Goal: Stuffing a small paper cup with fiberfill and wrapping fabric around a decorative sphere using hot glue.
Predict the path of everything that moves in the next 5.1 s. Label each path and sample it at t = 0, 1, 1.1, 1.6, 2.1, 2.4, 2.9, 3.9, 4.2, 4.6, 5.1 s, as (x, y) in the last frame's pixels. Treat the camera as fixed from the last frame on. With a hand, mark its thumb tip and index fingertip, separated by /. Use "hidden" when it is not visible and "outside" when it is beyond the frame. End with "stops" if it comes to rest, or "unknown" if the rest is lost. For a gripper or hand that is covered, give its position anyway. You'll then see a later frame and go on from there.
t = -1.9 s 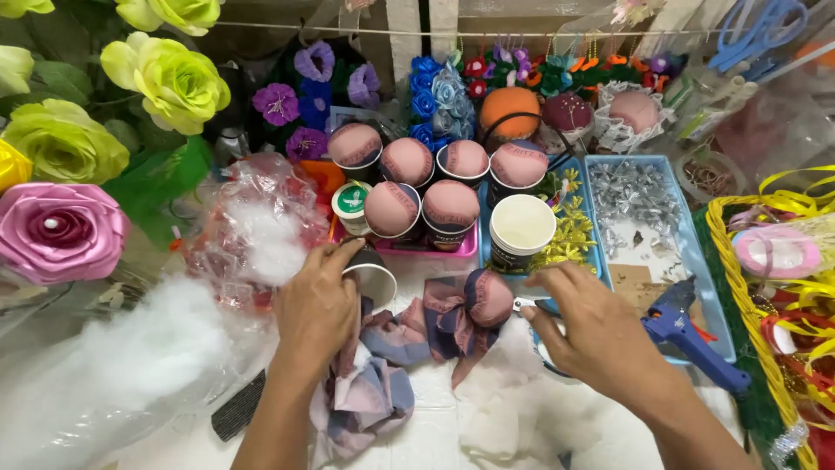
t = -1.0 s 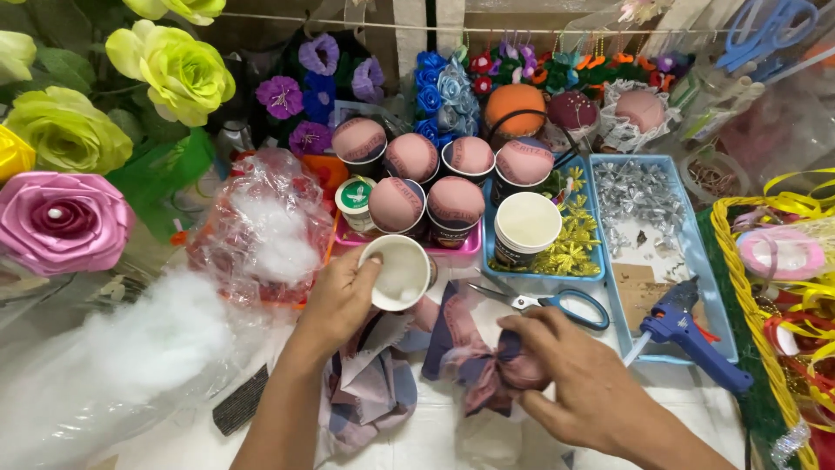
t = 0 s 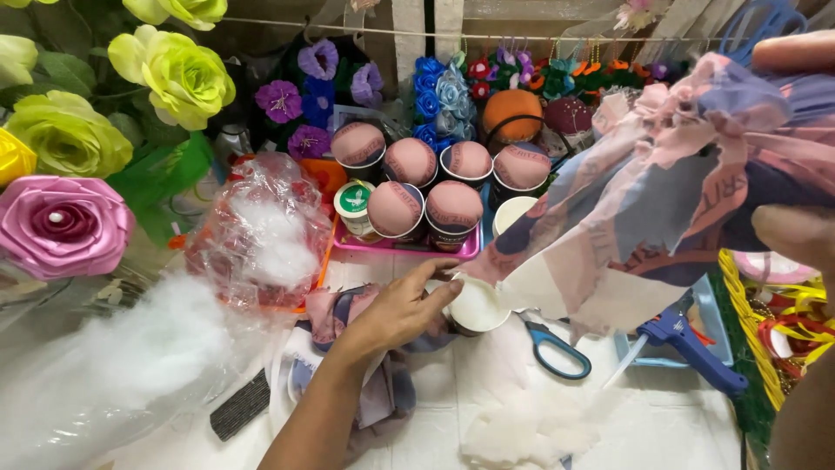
black paper coffee cup: (476, 304) (489, 315) (487, 318) (485, 322) (464, 322) (474, 314) (476, 320) (469, 320) (469, 325) stops
pink and navy fabric-wrapped ball: (763, 144) (535, 266) (548, 269) (510, 277) (507, 281) (515, 262) (510, 270) (494, 285) stops
left hand: (458, 281)/(458, 264) (504, 314)/(485, 261) (495, 319)/(468, 247) (487, 300)/(471, 294) (475, 355)/(481, 239) (466, 319)/(472, 238) (468, 334)/(454, 256) (466, 313)/(477, 271) (466, 303)/(466, 298) (461, 309)/(462, 291) (460, 309)/(452, 297)
right hand: (762, 206)/(767, 70) (531, 299)/(532, 220) (552, 304)/(541, 229) (509, 307)/(500, 240) (510, 305)/(480, 255) (512, 287)/(497, 228) (502, 297)/(509, 240) (490, 319)/(481, 253) (487, 311)/(484, 246) (483, 332)/(477, 259) (496, 318)/(492, 255)

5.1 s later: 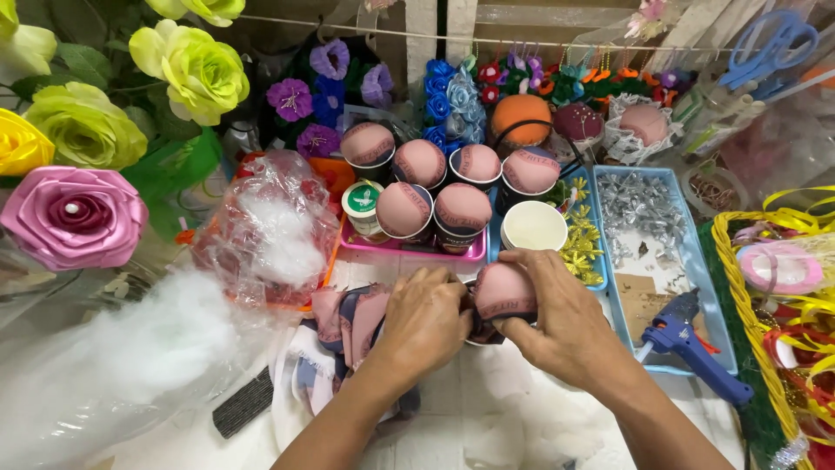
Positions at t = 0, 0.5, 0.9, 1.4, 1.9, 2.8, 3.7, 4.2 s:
black paper coffee cup: (480, 333) (469, 322) (473, 324) (476, 331) (473, 333) (473, 340) (572, 255) (571, 258)
pink and navy fabric-wrapped ball: (502, 294) (500, 294) (504, 295) (488, 299) (485, 304) (485, 311) (642, 252) (643, 254)
thin white cloth: (524, 418) (524, 418) (524, 418) (524, 418) (524, 418) (524, 418) (524, 418) (512, 404)
left hand: (468, 312)/(460, 300) (508, 364)/(468, 315) (501, 355)/(463, 286) (504, 344)/(479, 258) (503, 343)/(476, 263) (507, 347)/(478, 267) (532, 367)/(526, 328) (482, 376)/(482, 376)
right hand: (506, 322)/(503, 259) (511, 322)/(499, 262) (509, 320)/(504, 260) (494, 328)/(486, 267) (490, 334)/(483, 277) (492, 339)/(468, 282) (600, 276)/(666, 216) (603, 280)/(667, 220)

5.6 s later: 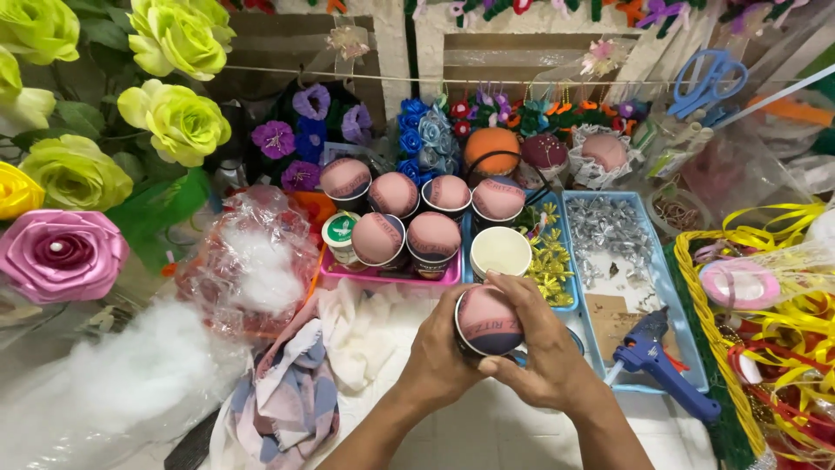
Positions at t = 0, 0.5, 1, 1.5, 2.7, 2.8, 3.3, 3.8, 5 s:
black paper coffee cup: (472, 343) (461, 355) (460, 349) (453, 350) (461, 359) (458, 360) (454, 357) (461, 365) (451, 358)
pink and navy fabric-wrapped ball: (489, 320) (479, 332) (476, 327) (472, 333) (474, 334) (473, 337) (467, 342) (476, 339) (465, 333)
left hand: (503, 353)/(479, 289) (500, 364)/(467, 299) (498, 357)/(467, 297) (492, 354)/(468, 303) (500, 367)/(460, 296) (499, 360)/(459, 301) (474, 360)/(463, 307) (501, 366)/(464, 306) (493, 362)/(437, 293)
right hand: (482, 362)/(489, 277) (507, 366)/(494, 299) (478, 345)/(471, 298) (467, 358)/(467, 306) (517, 349)/(494, 304) (516, 359)/(489, 310) (449, 370)/(453, 319) (515, 370)/(487, 308) (478, 366)/(485, 298)

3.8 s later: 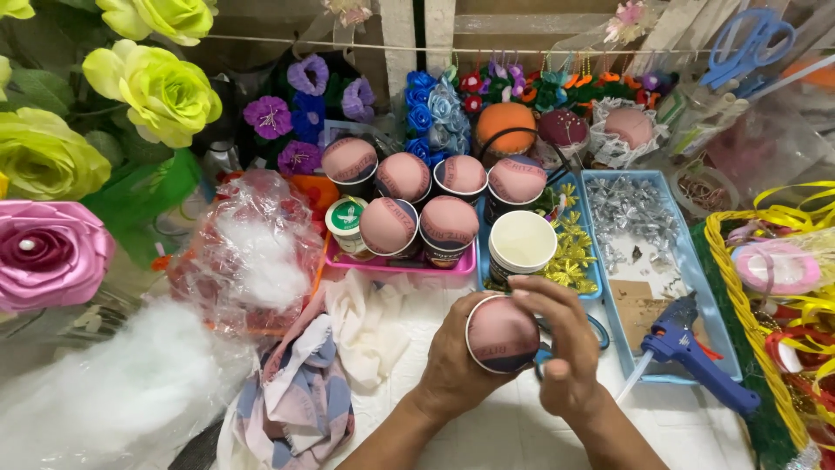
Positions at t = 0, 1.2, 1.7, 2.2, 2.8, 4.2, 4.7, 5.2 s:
black paper coffee cup: (487, 359) (479, 354) (476, 354) (476, 354) (479, 353) (487, 364) (476, 350) (467, 338)
pink and navy fabric-wrapped ball: (502, 332) (494, 326) (491, 329) (489, 329) (493, 324) (505, 344) (500, 322) (477, 308)
left hand: (530, 360)/(488, 296) (521, 355)/(460, 282) (513, 353)/(478, 293) (512, 348)/(472, 294) (518, 347)/(465, 288) (523, 371)/(495, 313) (518, 363)/(480, 289) (500, 343)/(461, 263)
right hand: (561, 370)/(519, 299) (513, 365)/(517, 289) (487, 363)/(489, 300) (488, 351)/(482, 298) (578, 358)/(535, 279) (524, 340)/(504, 314) (576, 331)/(510, 286) (537, 322)/(498, 276)

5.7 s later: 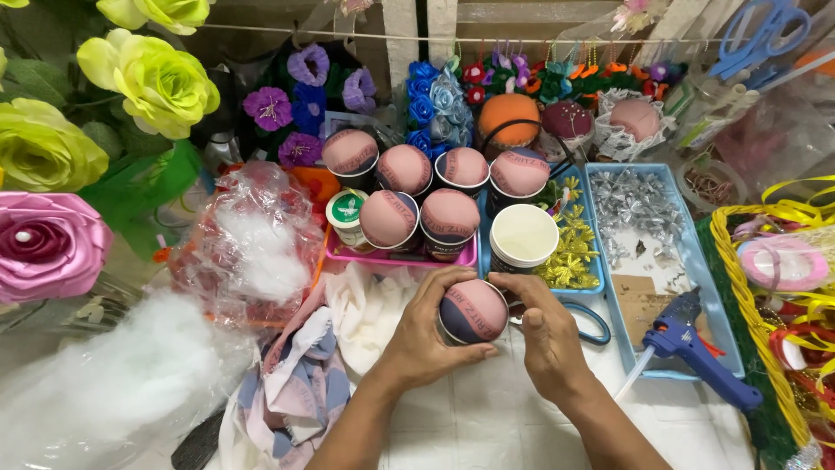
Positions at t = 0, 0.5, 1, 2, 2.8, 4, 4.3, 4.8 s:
black paper coffee cup: (462, 337) (461, 340) (458, 338) (462, 339) (457, 344) (448, 319) (463, 334) (464, 332)
left hand: (497, 350)/(474, 275) (497, 347)/(471, 278) (492, 342)/(469, 278) (495, 341)/(471, 281) (482, 356)/(477, 281) (484, 340)/(463, 255) (493, 346)/(482, 283) (476, 344)/(481, 307)
right hand: (535, 311)/(492, 278) (490, 320)/(480, 285) (511, 306)/(504, 286) (514, 313)/(500, 278) (475, 354)/(476, 276) (466, 342)/(489, 275) (477, 343)/(496, 281) (475, 349)/(484, 287)

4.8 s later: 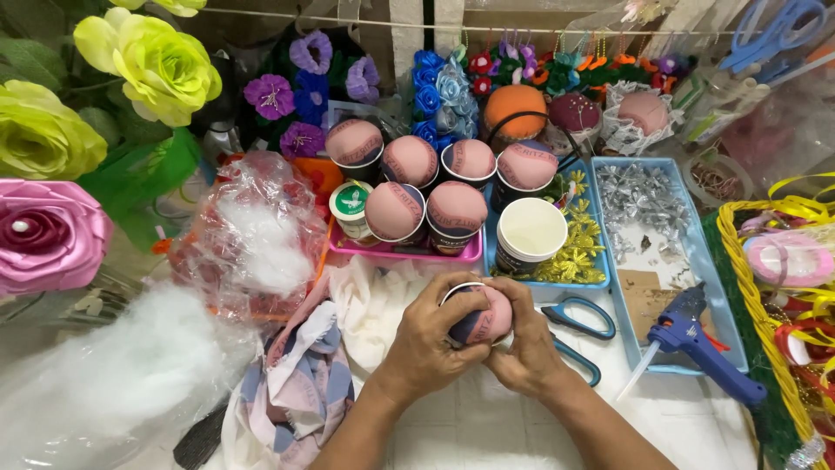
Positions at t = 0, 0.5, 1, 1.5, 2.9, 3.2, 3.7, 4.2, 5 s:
black paper coffee cup: (470, 326) (474, 330) (485, 339) (482, 339) (461, 326) (464, 333) (475, 339) stops
pink and navy fabric-wrapped ball: (479, 315) (478, 301) (475, 315) (473, 311) (481, 311) (488, 317) stops
left hand: (482, 339)/(488, 301) (487, 333)/(478, 266) (467, 332)/(465, 302) (489, 335)/(472, 292) (490, 349)/(482, 274) (482, 355)/(487, 286) (496, 361)/(501, 291) (504, 351)/(489, 282) (501, 347)/(489, 279)
right hand: (480, 344)/(489, 281) (472, 337)/(490, 273) (468, 348)/(478, 284) (469, 344)/(488, 280) (482, 344)/(485, 279) (483, 341)/(485, 294) (487, 346)/(506, 294) (488, 344)/(488, 292) (485, 353)/(482, 292)

